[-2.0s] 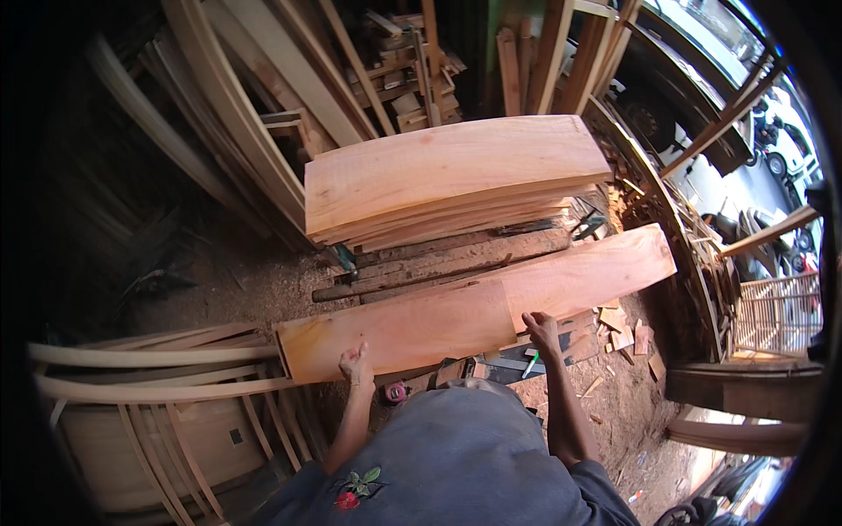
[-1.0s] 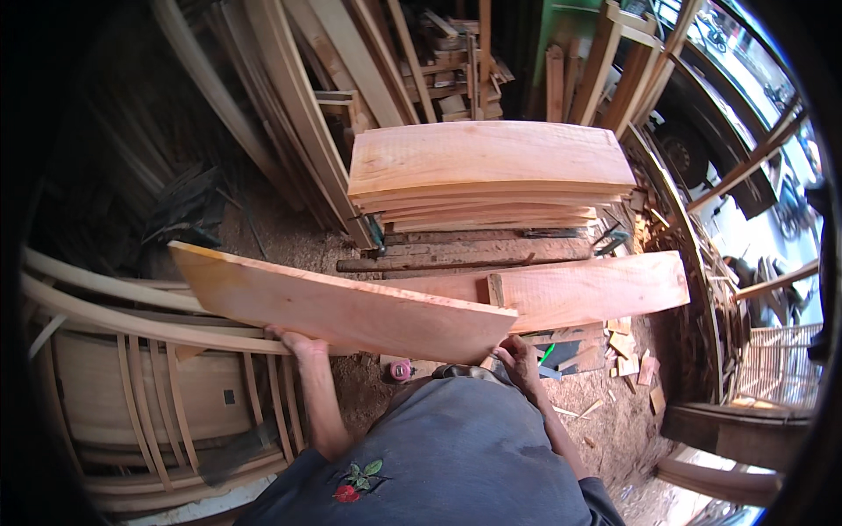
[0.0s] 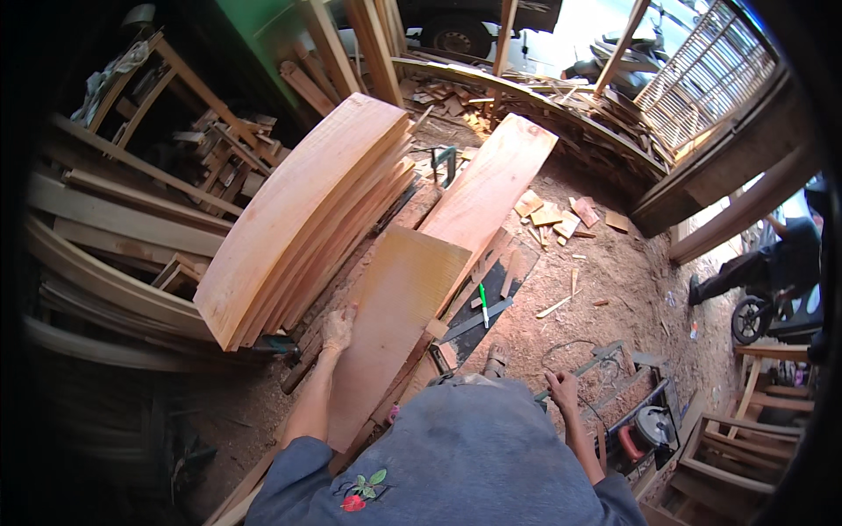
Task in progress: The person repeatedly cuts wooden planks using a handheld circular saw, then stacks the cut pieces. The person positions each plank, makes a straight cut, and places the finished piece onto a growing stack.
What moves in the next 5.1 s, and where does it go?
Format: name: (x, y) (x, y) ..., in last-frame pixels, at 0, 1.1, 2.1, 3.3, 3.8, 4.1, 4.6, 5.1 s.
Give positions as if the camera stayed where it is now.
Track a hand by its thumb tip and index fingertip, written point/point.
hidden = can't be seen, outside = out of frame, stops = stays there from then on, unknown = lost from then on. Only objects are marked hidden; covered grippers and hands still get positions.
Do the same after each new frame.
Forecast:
short wooden plank with yellow end: (388, 322) (389, 301) (379, 292) (404, 288) (384, 293) (381, 311) (381, 324) (384, 323)
red and grey circular saw: (647, 431) (647, 431) (648, 433) (680, 401) (655, 397) (621, 362) (528, 312) (492, 278)
left hand: (354, 303)/(346, 322) (376, 320)/(353, 290) (369, 315)/(344, 291) (390, 317)/(385, 317) (374, 315)/(355, 299) (378, 316)/(341, 298) (383, 314)/(349, 310) (382, 317)/(348, 312)
right hand: (546, 372)/(549, 383) (597, 426)/(601, 427) (607, 442)/(611, 436) (638, 398)/(639, 390) (607, 400)/(614, 389) (594, 382)/(603, 368) (519, 348)/(517, 333) (467, 328)/(470, 327)

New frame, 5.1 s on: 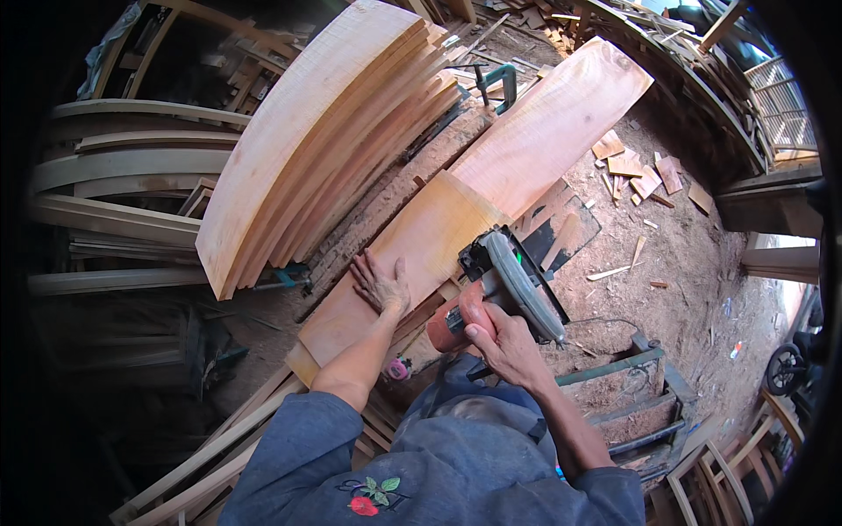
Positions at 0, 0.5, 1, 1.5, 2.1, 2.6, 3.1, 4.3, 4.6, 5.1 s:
short wooden plank with yellow end: (401, 266) (406, 257) (406, 255) hidden hidden (401, 254) (400, 253) (383, 257) (381, 255) (374, 269)
red and grey circular saw: (497, 296) (508, 278) (516, 274) (517, 271) (515, 265) (513, 262) (510, 256) (489, 237) (486, 229) (475, 215)
right hand: (466, 328)/(476, 318) (440, 310)/(462, 305) (440, 307)/(467, 304) (442, 306)/(468, 306) (443, 304)/(468, 305) (441, 302)/(464, 301) (437, 296)/(462, 297) (413, 270)/(439, 276) (409, 259)/(437, 267) (399, 246)/(426, 252)

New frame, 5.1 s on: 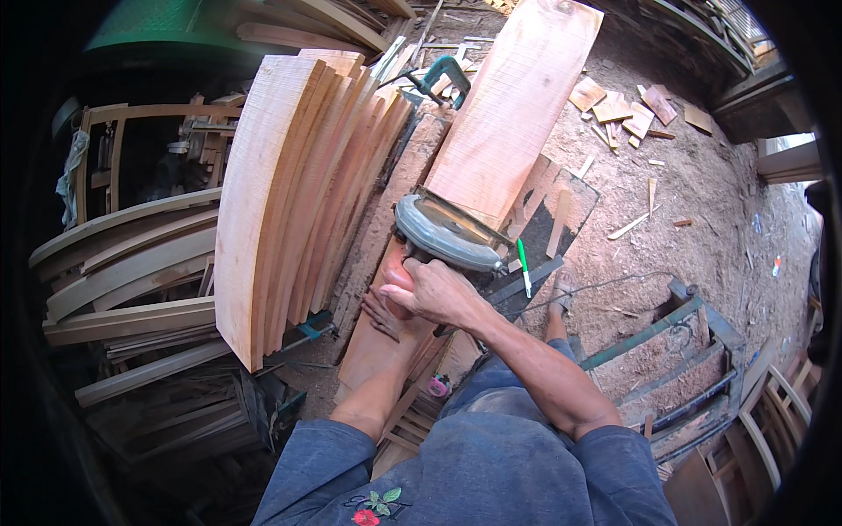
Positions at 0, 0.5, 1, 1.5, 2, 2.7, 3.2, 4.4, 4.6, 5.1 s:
short wooden plank with yellow end: (389, 298) (385, 314) (387, 318) (405, 297) (397, 288) (402, 274) stops
red and grey circular saw: (441, 245) (432, 238) (426, 231) (408, 226) (453, 270) (714, 421) (716, 427) (699, 424) stops
right hand: (385, 289)/(419, 282) (375, 281)/(409, 276) (365, 274)/(400, 268) (347, 258)/(381, 253) (427, 316)/(445, 302) (721, 419)/(713, 410) (686, 421)/(695, 422) (668, 412)/(679, 411) (670, 416)/(682, 413) (666, 430)/(678, 428)

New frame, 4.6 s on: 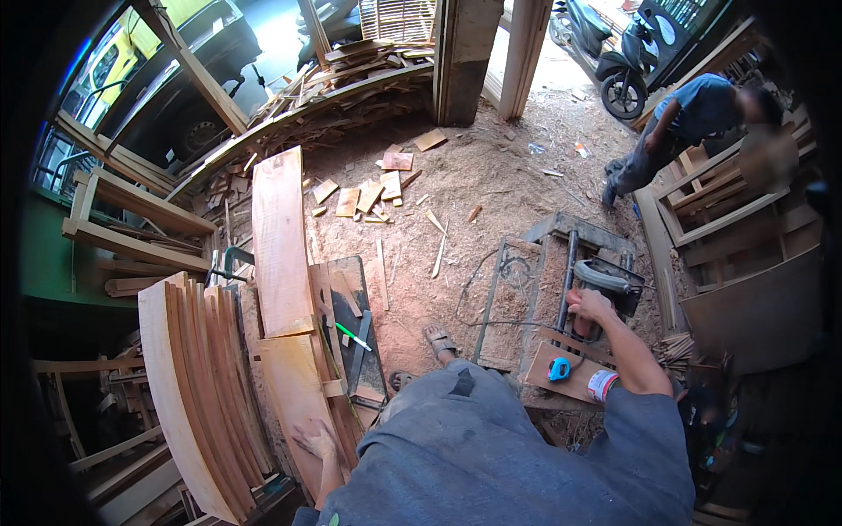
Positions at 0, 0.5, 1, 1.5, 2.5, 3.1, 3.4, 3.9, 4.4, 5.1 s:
short wooden plank with yellow end: (301, 401) (301, 407) (300, 406) (298, 406) (327, 411) (337, 407) (335, 410) (338, 422) (237, 403) (200, 386)
left hand: (318, 420)/(293, 426) (321, 425)/(294, 427) (320, 425)/(293, 428) (320, 423)/(294, 428) (366, 486)/(380, 488) (367, 483)/(373, 478) (361, 482)/(365, 477) (368, 503)/(368, 511) (262, 508)/(262, 513) (225, 489)/(238, 482)
right hand: (570, 312)/(581, 300) (581, 321)/(592, 309) (588, 321)/(589, 318) (575, 320)/(578, 315) (335, 322)/(315, 308) (341, 274)/(349, 255) (315, 328)/(326, 325) (330, 315)/(333, 313) (238, 275)/(237, 278) (176, 323)/(191, 318)

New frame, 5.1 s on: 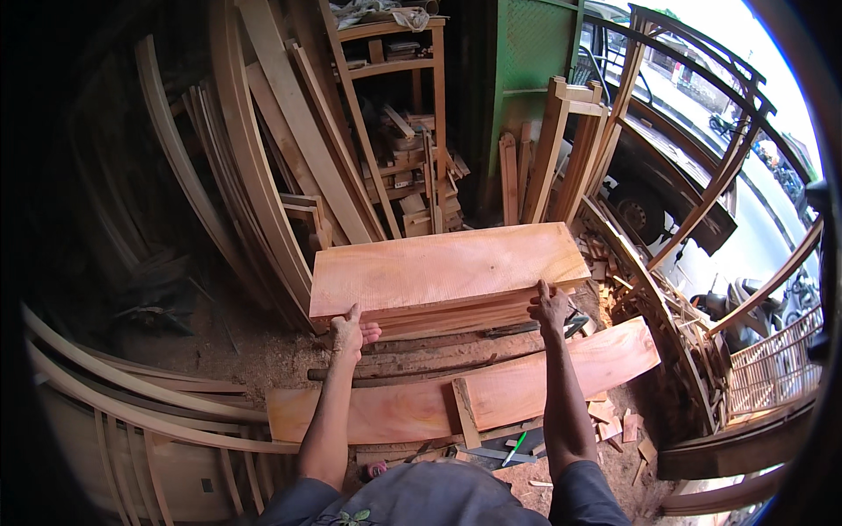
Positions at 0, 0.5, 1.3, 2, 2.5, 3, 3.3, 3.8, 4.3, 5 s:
long wooden plank: (480, 398) (480, 398) (471, 401) (448, 405) (456, 404) (468, 404) (463, 406) (458, 405) (465, 407) (473, 407)
small wooden spacer block: (466, 413) (466, 413) (529, 431) (536, 453) (540, 467) (509, 473) (484, 468) (477, 456) (471, 448) (470, 441)
left hand: (354, 301)/(361, 317) (360, 320)/(365, 338) (350, 427)/(360, 434) (338, 422)/(347, 429) (295, 417)/(282, 428) (274, 408)/(267, 419) (261, 408)/(262, 420) (252, 407)/(255, 415) (264, 418)/(269, 424) (271, 415)/(270, 426)
right hand: (541, 278)/(541, 291) (475, 388)/(490, 387) (508, 450)/(517, 451) (517, 480)/(522, 480) (518, 483)/(523, 484) (495, 500)/(509, 497) (490, 494)/(498, 490) (479, 475)/(489, 467) (461, 449)/(478, 449) (461, 441)/(471, 433)

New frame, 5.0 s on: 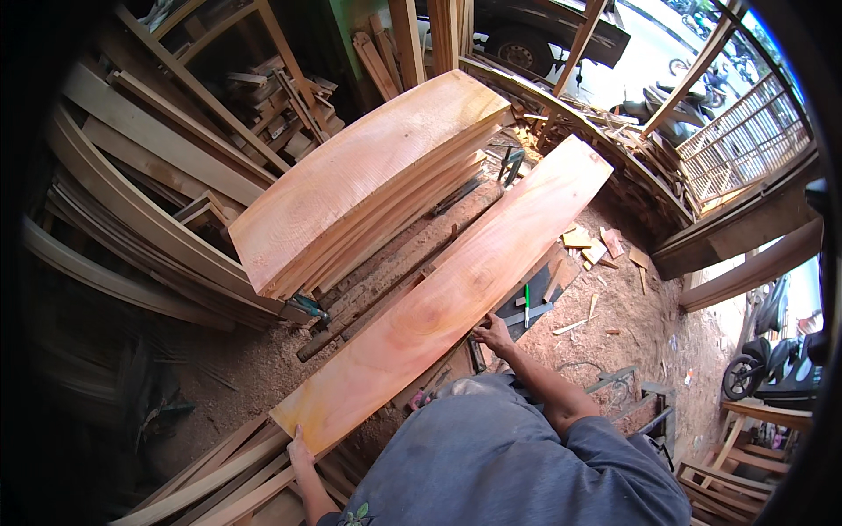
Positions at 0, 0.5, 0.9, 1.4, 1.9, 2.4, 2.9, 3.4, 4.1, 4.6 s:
long wooden plank: (463, 289) (463, 280) (474, 257) (486, 238) (471, 255) (482, 255) (471, 267) stops
red and grey circular saw: hidden (647, 458) (647, 458) (647, 458) (637, 459) (663, 469) (667, 404) (583, 360) (529, 320) (543, 314)
left hand: (297, 423)/(304, 432) (299, 410)/(294, 426) (384, 350)/(350, 349) (402, 351)/(363, 329) (399, 360)/(354, 338) (405, 361)/(358, 330) (413, 358)/(364, 323) unknown
right hand: (473, 328)/(477, 315) (508, 346)/(512, 346) (545, 373)/(545, 375) (601, 433)/(607, 433) (596, 463)/(599, 458) (655, 466)/(659, 462) (662, 415)/(661, 409) (562, 377)/(560, 363) (478, 354)/(481, 354) (469, 351)/(477, 354)

